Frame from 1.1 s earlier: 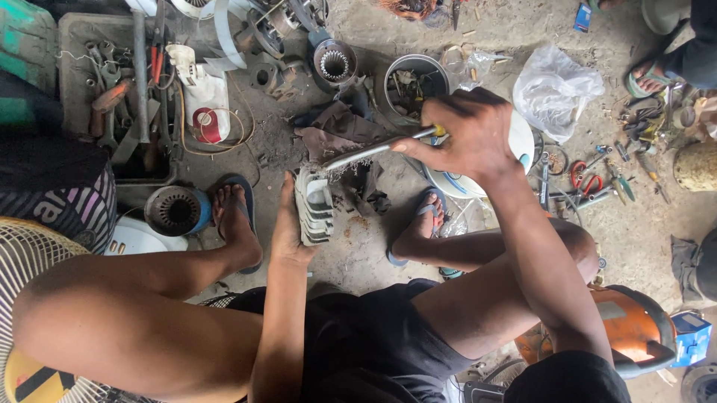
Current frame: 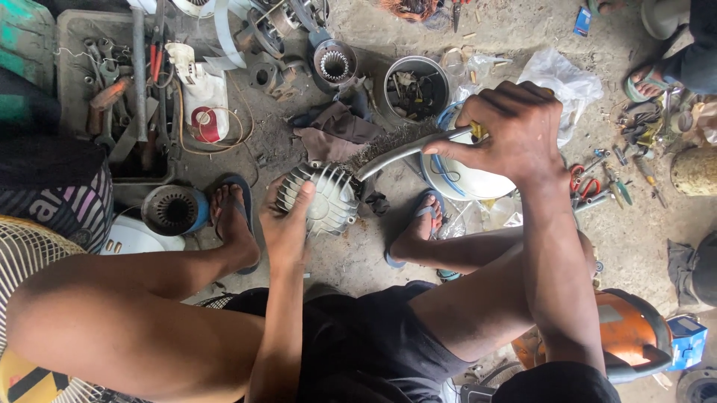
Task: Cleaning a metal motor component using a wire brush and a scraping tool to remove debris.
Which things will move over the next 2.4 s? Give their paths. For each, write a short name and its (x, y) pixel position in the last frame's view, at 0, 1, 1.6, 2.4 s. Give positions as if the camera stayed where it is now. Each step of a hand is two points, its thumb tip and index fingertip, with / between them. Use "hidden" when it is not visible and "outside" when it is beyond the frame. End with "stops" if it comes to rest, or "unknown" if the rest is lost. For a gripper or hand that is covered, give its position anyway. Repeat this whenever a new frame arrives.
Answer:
finned gray metal motor cover: (320, 198) (329, 185) (316, 190) (297, 187)
wire brush with yellow and black handle: (426, 142) (396, 139) (349, 155) (344, 194)
left hand: (317, 182)/(302, 173) (342, 208)/(317, 168) (327, 190)/(308, 170) (263, 181)/(273, 176)
right hand: (427, 142)/(471, 129) (407, 145)/(440, 139) (377, 187)/(386, 176) (379, 204)/(372, 190)

